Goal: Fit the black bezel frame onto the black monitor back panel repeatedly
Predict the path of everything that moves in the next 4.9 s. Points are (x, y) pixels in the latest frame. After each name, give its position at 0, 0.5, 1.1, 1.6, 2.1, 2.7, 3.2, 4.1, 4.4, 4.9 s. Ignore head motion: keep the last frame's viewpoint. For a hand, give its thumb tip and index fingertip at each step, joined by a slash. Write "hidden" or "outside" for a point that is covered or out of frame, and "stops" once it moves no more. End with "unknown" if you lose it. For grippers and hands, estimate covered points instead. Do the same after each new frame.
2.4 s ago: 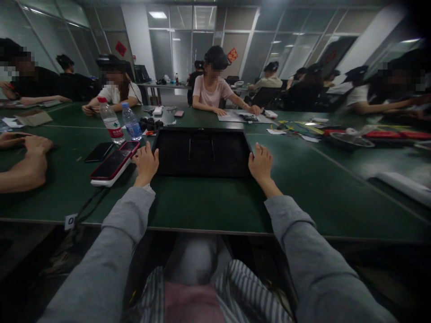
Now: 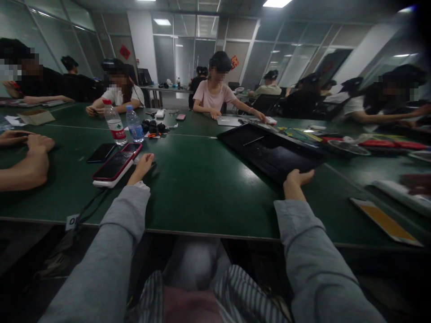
black bezel frame: (268, 151) (290, 145) (332, 134) (255, 127) (199, 150) (199, 163) (198, 160) (203, 150) (202, 154) (201, 159)
black monitor back panel: (268, 153) (289, 156) (329, 163) stops

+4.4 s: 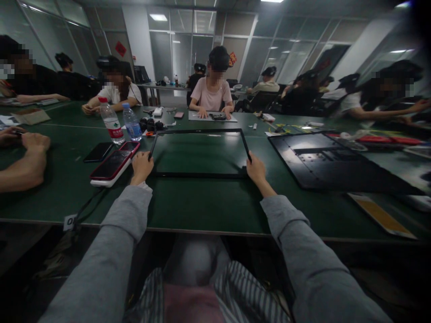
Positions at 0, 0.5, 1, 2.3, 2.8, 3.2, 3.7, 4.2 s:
black bezel frame: (200, 153) (199, 157) (201, 159) (198, 130) (201, 116) (206, 125) (208, 144) (201, 151)
black monitor back panel: (327, 159) (327, 159) (327, 159) hidden hidden (221, 150) (204, 153) (204, 153)
left hand: (153, 158)/(152, 154) (154, 162)/(154, 159) (170, 176)/(167, 163) (167, 155)/(161, 155) (165, 150)/(159, 152) (166, 155)/(159, 153) (171, 163)/(166, 159) (171, 179)/(163, 175)

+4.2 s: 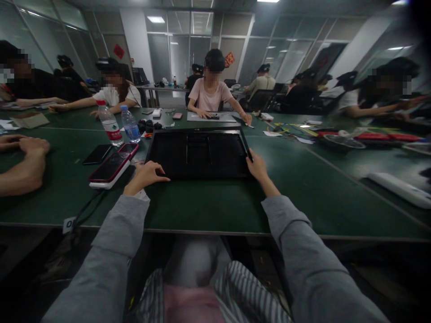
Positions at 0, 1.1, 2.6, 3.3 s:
left hand: (170, 179)/(162, 176) (150, 157)/(151, 160) (155, 158)/(153, 156) (158, 156)/(157, 157)

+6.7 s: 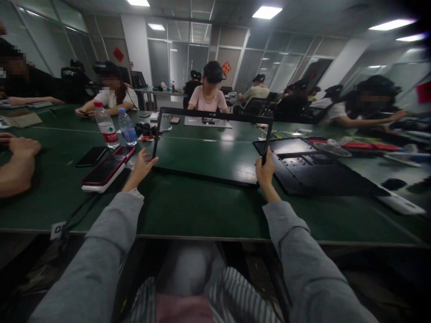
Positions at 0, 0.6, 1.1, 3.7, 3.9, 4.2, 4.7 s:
black bezel frame: (212, 146) (194, 163) (194, 167) (194, 124) (200, 133) (205, 136) (202, 152)
black monitor back panel: (306, 165) (306, 165) (306, 165) (265, 154) (239, 156) (204, 158) (201, 157)
left hand: (156, 158)/(145, 148) (149, 166)/(148, 163) (152, 167)/(149, 167) (160, 156)/(154, 157) (160, 159)/(154, 158) (162, 162)/(156, 160) (167, 172)/(162, 168)

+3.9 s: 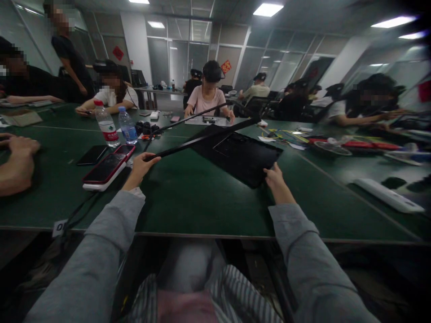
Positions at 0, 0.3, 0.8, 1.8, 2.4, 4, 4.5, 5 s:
black bezel frame: (201, 132) (205, 135) (203, 151) (201, 157) (201, 156) (271, 154) hidden hidden
black monitor back panel: (239, 155) (205, 157) (202, 156) (202, 156) (202, 156) (270, 156) (291, 160) (315, 166)
left hand: (161, 158)/(155, 156) (163, 161)/(157, 159) (168, 171)/(162, 167) (156, 162)/(153, 159) (155, 161)/(153, 161) (140, 155)/(141, 165) (139, 155)/(143, 166) (140, 156)/(145, 166)

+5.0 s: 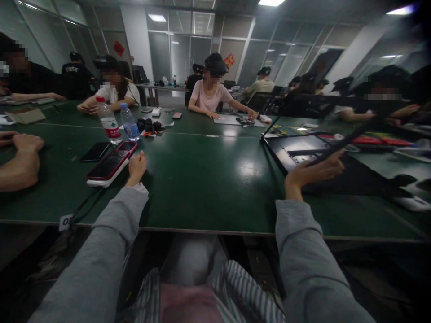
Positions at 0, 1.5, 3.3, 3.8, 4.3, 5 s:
black bezel frame: hidden (197, 155) (199, 147) (192, 121) (197, 119) (207, 143)
black monitor back panel: (322, 162) (322, 162) (322, 162) (313, 157) (260, 154) (207, 151)
left hand: (142, 153)/(147, 163) (150, 162)/(147, 152) (168, 164)/(162, 163) (161, 153)/(156, 155) (162, 153)/(155, 154) (170, 163)/(164, 159)

